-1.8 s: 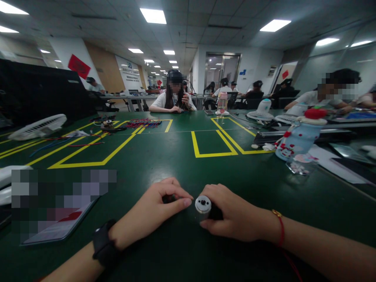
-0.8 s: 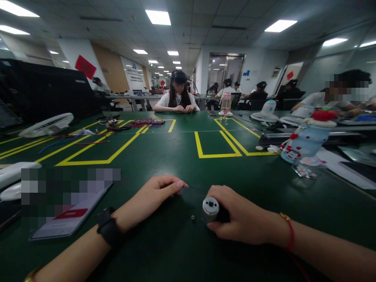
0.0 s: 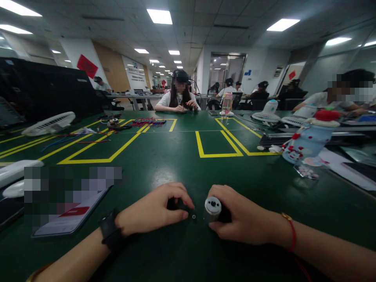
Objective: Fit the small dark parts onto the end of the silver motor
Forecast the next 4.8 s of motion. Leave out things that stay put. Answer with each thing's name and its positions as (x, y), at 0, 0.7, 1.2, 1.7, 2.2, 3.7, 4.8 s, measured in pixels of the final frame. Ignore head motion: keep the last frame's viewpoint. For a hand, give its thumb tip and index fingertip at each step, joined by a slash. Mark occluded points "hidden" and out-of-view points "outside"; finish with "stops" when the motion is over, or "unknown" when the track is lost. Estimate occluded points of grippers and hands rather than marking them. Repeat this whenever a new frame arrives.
small dark metal ring: (194, 216) (195, 206) (209, 198) (211, 202) stops
left hand: (189, 215)/(194, 211) (194, 207)/(197, 206) (202, 199)/(215, 195) (203, 201)/(218, 198) (203, 206)/(219, 197) (181, 178)/(187, 178) (183, 181)/(188, 179)

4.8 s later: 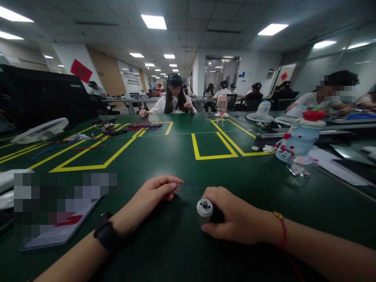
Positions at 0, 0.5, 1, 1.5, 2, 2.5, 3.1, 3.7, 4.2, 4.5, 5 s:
small dark metal ring: (205, 204) (205, 204) (205, 204) (205, 204) (205, 204) (204, 203) (187, 216) stops
left hand: (178, 184)/(183, 182) (178, 184)/(183, 183) (178, 184)/(183, 183) (179, 185)/(183, 183) (196, 203)/(208, 196) (202, 200)/(205, 203) (188, 218)/(191, 217) (188, 212)/(193, 209) (175, 177)/(180, 175) (176, 178)/(173, 197) (179, 181)/(176, 198)

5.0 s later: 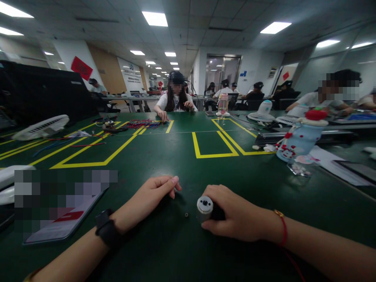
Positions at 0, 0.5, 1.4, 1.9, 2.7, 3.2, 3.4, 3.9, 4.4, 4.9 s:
small dark metal ring: (186, 215) (186, 215) (187, 215) (199, 190) (204, 200) stops
left hand: (180, 178)/(177, 196) (183, 188)/(184, 191) (189, 216)/(190, 214) (194, 192)/(203, 187) (201, 199)/(213, 195) (195, 192)/(204, 190) (184, 180)/(188, 181) (178, 176)/(181, 179) (195, 195)/(198, 195) (204, 200)/(209, 202)

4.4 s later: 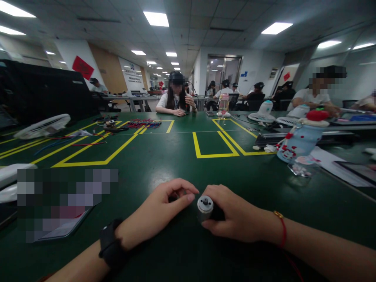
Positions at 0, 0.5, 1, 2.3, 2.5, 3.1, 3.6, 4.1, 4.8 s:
small dark metal ring: (205, 202) (206, 201) (190, 181) (186, 214) (186, 214) (186, 214) (186, 214) (200, 190) (205, 201)
left hand: (196, 195)/(198, 195) (204, 200)/(209, 201) (189, 183)/(190, 183) (186, 198)/(189, 202) (179, 181)/(182, 187) (173, 217)/(176, 215) (186, 218)/(187, 213) (194, 193)/(202, 190) (190, 186)/(195, 190)

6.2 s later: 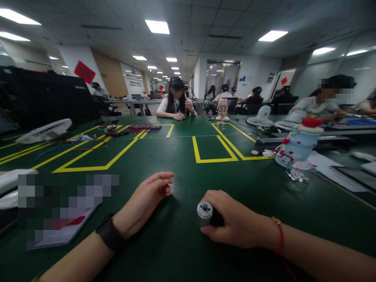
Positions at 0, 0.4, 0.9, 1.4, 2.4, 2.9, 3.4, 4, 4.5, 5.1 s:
small dark metal ring: (204, 208) (204, 208) (204, 205) (190, 194) (188, 220) stops
left hand: (172, 181)/(175, 176) (193, 193)/(202, 190) (202, 202)/(207, 206) (189, 192)/(190, 196) (187, 221)/(189, 221) (187, 213)/(189, 214) (179, 185)/(180, 191) (174, 183)/(178, 180) (176, 183)/(180, 181) (179, 187)/(182, 189)

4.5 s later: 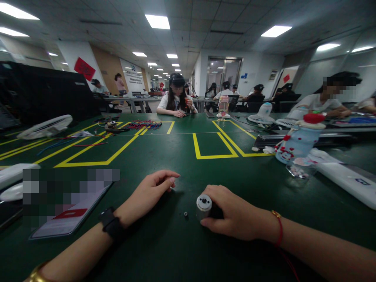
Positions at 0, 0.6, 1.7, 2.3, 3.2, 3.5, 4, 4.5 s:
small dark metal ring: (186, 214) (186, 214) (186, 214) (185, 214) (201, 195) (202, 196) (202, 199) (203, 201)
left hand: (176, 178)/(180, 176) (179, 182)/(182, 183) (179, 221)/(186, 208) (186, 218)/(189, 210) (196, 196)/(204, 194) (197, 194)/(205, 194) (197, 195)/(207, 195) (175, 175)/(180, 178)

